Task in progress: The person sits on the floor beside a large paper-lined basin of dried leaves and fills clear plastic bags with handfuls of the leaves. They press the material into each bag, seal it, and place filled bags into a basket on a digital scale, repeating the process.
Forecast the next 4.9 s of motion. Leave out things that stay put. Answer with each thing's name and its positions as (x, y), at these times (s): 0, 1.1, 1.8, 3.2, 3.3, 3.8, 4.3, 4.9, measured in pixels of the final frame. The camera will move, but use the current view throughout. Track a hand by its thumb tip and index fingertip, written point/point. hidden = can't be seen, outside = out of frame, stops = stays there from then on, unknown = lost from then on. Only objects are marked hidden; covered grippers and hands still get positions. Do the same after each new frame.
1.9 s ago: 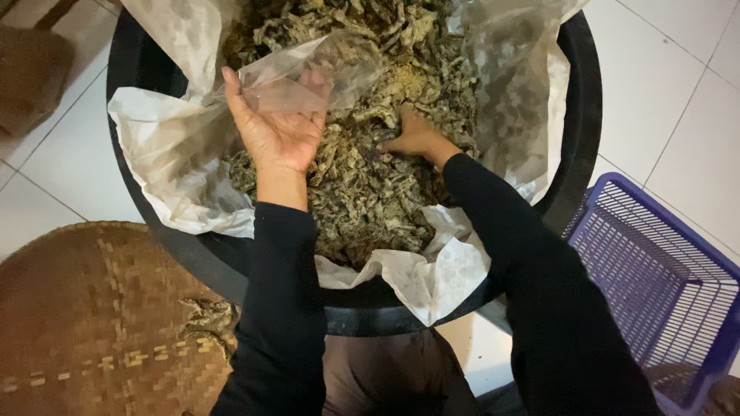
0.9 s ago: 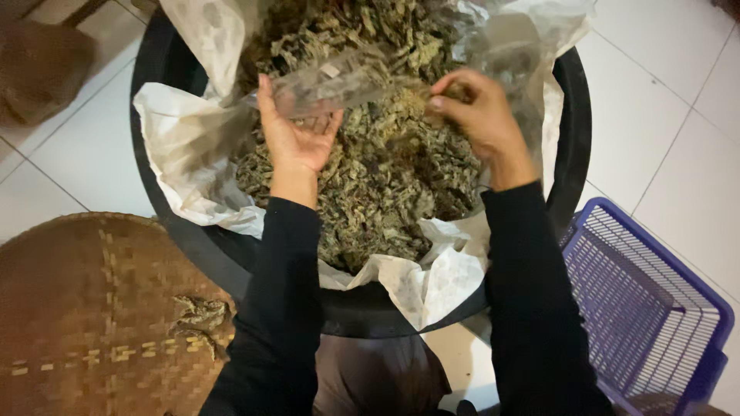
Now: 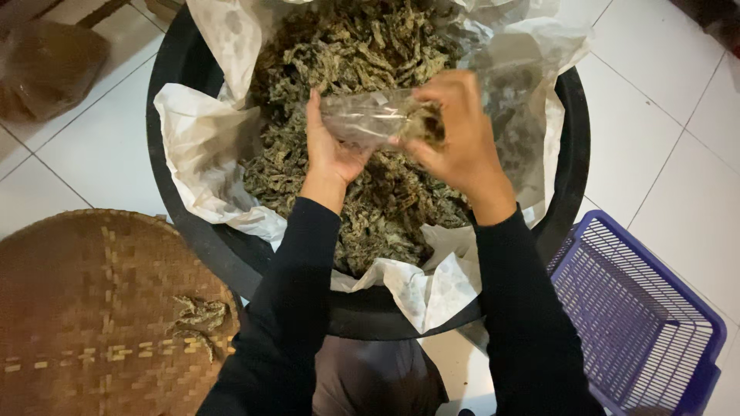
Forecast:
clear plastic bag: (372, 118) (343, 99) (341, 90) (359, 106) (359, 102) (362, 101) (358, 99) (351, 98)
handful of dried leaves: (425, 122) (337, 101) (332, 107) (340, 122) (340, 120) (337, 118) (332, 116) (325, 109)
small clump of dried leaves: hidden hidden hidden hidden hidden (434, 138) (422, 129) (462, 88)
left hand: (310, 95)/(338, 110) (281, 100)/(325, 79) (268, 97)/(314, 83) (284, 102)/(333, 89) (284, 100)/(335, 87) (286, 100)/(334, 86) (281, 99)/(328, 87) (276, 94)/(309, 85)
right hand: (399, 135)/(420, 91) (467, 94)/(464, 83) (392, 152)/(422, 129) (429, 144)/(448, 131) (425, 150)/(444, 129) (423, 153)/(429, 137) (422, 139)/(420, 135) (483, 99)/(479, 81)

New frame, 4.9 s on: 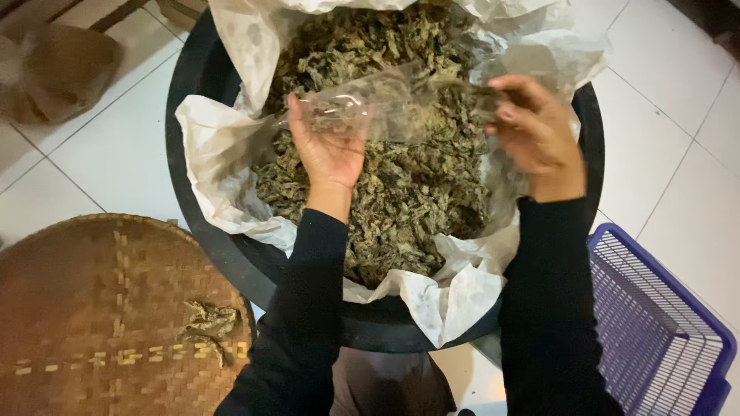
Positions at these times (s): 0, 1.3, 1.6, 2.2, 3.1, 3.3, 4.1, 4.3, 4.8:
clear plastic bag: (364, 106) (439, 129) (435, 120) (435, 140) (377, 81) (378, 75) (374, 80) (376, 81) (415, 89)
handful of dried leaves: (338, 117) (392, 118) (385, 113) (393, 132) hidden hidden hidden hidden hidden
small clump of dried leaves: (476, 99) (481, 141) (533, 140) (426, 146) hidden hidden hidden hidden hidden
handful of dried leaves: hidden hidden hidden hidden hidden hidden (414, 173) (417, 169) (553, 82)
left hand: (291, 102)/(322, 93) (362, 101)/(385, 85) (357, 96)/(379, 83) (381, 112)/(394, 96) (312, 90)/(343, 82) (309, 91)/(336, 84) (309, 91)/(334, 79) (310, 90)/(336, 79) (346, 99)/(352, 86)
right hand: (498, 111)/(494, 93) (496, 149)/(489, 127) (552, 148)/(548, 128) (453, 180)/(434, 136) (400, 174)/(420, 147) (409, 189)/(412, 155) (403, 161)/(393, 169) (415, 151)/(406, 156) (605, 50)/(567, 70)

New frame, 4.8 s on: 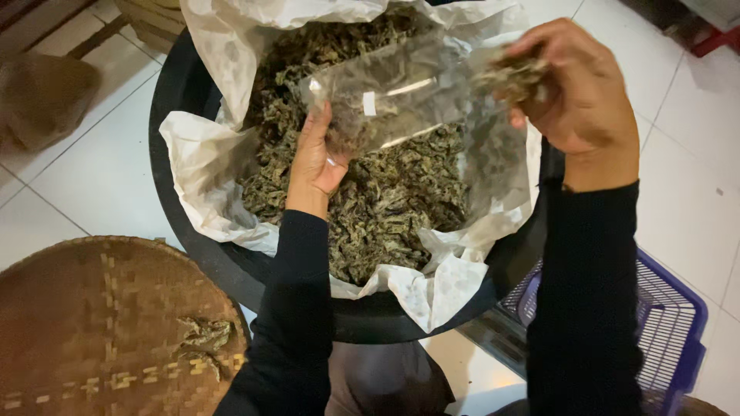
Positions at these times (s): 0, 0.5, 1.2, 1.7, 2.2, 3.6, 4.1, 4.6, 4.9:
clear plastic bag: (390, 95) (395, 81) (408, 114) (381, 84) (373, 86) (282, 54) (280, 68) (277, 81) (276, 89)
handful of dried leaves: (512, 79) (447, 74) (387, 134) hidden hidden hidden hidden hidden hidden
left hand: (325, 108)/(330, 96) (331, 106)/(341, 95) (361, 118)/(364, 103) (321, 108)/(342, 98) (311, 115)/(331, 102) (243, 80)/(272, 72) (241, 84)/(263, 60) (242, 94)/(259, 70) (240, 86)/(255, 63)
right hand: (554, 46)/(524, 67) (475, 78)/(453, 37) (455, 130)/(423, 105) (498, 36)/(492, 38) (443, 129)/(466, 128) (578, 333)/(566, 305) outside outside outside

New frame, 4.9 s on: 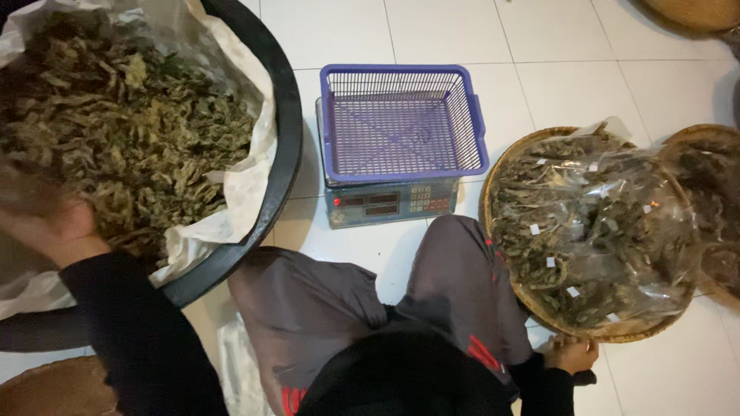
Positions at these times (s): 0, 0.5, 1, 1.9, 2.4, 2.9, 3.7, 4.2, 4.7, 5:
clear plastic bag: (23, 173) (4, 137) (11, 151) (17, 125) (193, 120) (244, 163) (121, 115) (93, 120) stops
small clump of dried leaves: hidden hidden hidden hidden hidden hidden hidden hidden (165, 121) (229, 143)
left hand: outside outside/(15, 151) outside (7, 184)/(28, 157) (133, 161)/(165, 146) (201, 161)/(201, 146) (70, 158)/(117, 132) (56, 179)/(93, 154) (60, 178)/(96, 155) (62, 181)/(95, 157)
right hand: (591, 332)/(596, 324) (542, 306)/(565, 297) (548, 294)/(541, 279) (544, 306)/(540, 302) (556, 229)/(565, 226) (296, 145)/(272, 137) (201, 66)/(180, 54) (214, 155)/(209, 145) (188, 107)/(176, 105) (225, 148)/(224, 141)

